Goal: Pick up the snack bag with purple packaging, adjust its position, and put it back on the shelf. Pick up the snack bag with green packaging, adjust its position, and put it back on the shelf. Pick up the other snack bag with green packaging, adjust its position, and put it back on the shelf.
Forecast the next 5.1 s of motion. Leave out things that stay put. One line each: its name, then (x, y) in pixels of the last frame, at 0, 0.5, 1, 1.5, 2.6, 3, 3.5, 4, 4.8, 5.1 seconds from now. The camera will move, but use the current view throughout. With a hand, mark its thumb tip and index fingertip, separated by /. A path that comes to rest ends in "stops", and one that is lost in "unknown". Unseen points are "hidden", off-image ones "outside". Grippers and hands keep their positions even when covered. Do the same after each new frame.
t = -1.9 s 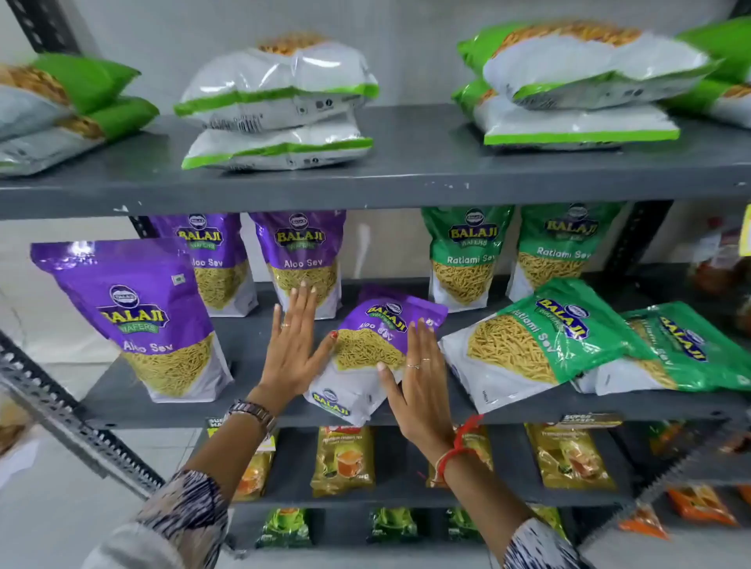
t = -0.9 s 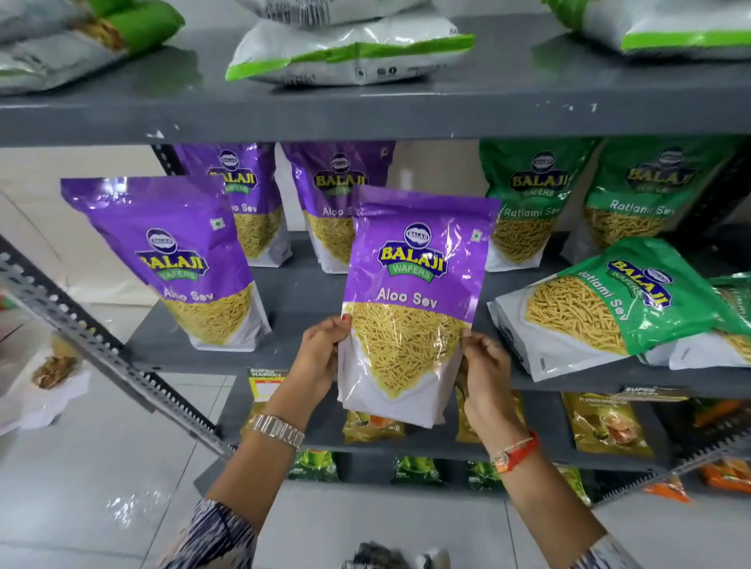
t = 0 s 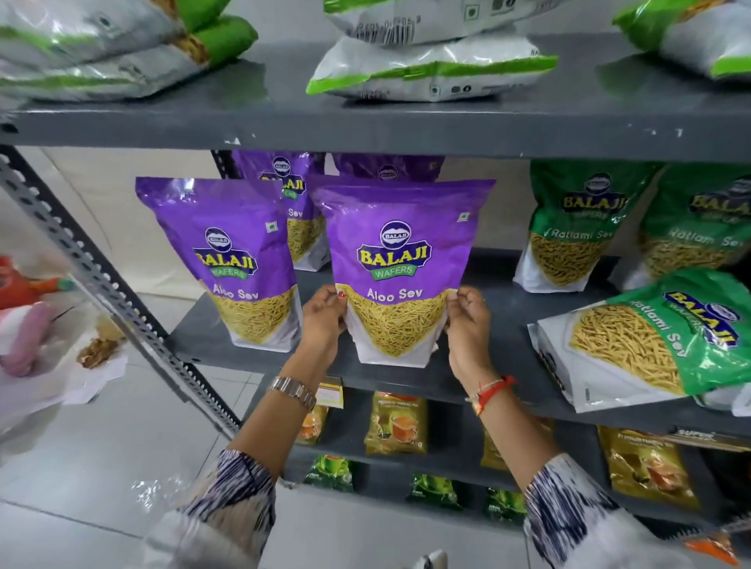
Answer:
purple Aloo Sev snack bag: (395, 272) (381, 277) stops
green Ratlami Sev snack bag: (651, 340) (651, 340) (651, 340) (649, 341) (656, 346) (600, 299) (606, 290) stops
green Ratlami Sev snack bag: (730, 399) (730, 399) (730, 399) (730, 399) (730, 399) (730, 399) (730, 399) outside outside outside
left hand: (343, 297)/(349, 295) (336, 302)/(332, 291) (556, 306)/(545, 291) (611, 307)/(595, 313) (541, 353)/(569, 360) (521, 319)/(528, 305) (530, 317)/(504, 305) outside/(731, 297) (734, 352)/(738, 363) (749, 381)/outside
right hand: (451, 294)/(445, 295) (434, 301)/(431, 295) (650, 379)/(680, 389) (675, 380)/(660, 372) (732, 386)/(713, 375) (668, 315)/(651, 312) (701, 334)/(684, 317) outside outside outside

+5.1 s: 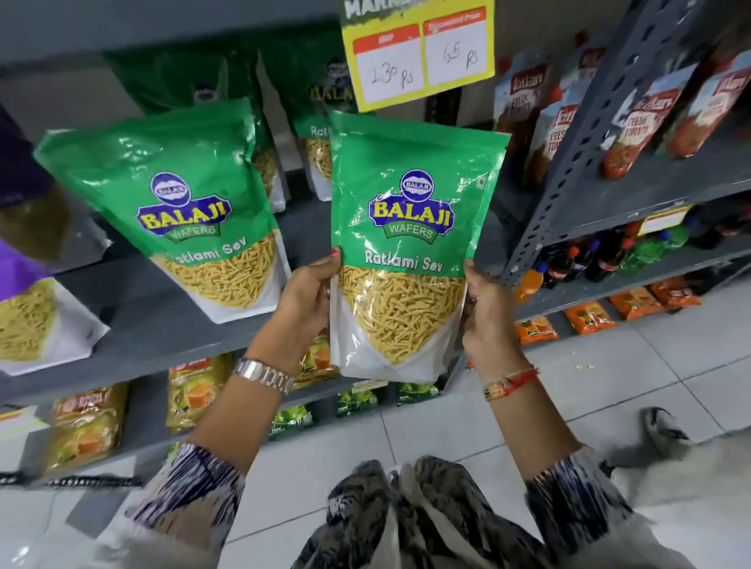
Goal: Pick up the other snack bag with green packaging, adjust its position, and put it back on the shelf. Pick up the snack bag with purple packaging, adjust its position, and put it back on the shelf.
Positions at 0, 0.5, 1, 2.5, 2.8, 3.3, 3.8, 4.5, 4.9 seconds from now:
purple Aloo Sev snack bag: (29, 307) (29, 307) (29, 307) (29, 307) (29, 307) (29, 307) (29, 307) outside outside
green Ratlami Sev snack bag: (194, 221) (194, 221) (194, 221) (196, 225) (206, 219) stops
green Ratlami Sev snack bag: (407, 246) (397, 217) (377, 194) (380, 209) stops
left hand: (344, 261)/(355, 261) (332, 250)/(343, 244) (324, 223)/(334, 213) (139, 256)/(137, 250) (159, 245)/(164, 236) (173, 250)/(169, 242) (86, 336)/(80, 323) outside outside
right hand: (457, 265)/(446, 265) (452, 225)/(442, 222) (430, 194)/(412, 194) (242, 253)/(277, 234) (242, 238)/(278, 227) (255, 246)/(269, 227) (213, 316)/(224, 296) (4, 315)/(29, 303) outside/(23, 302)

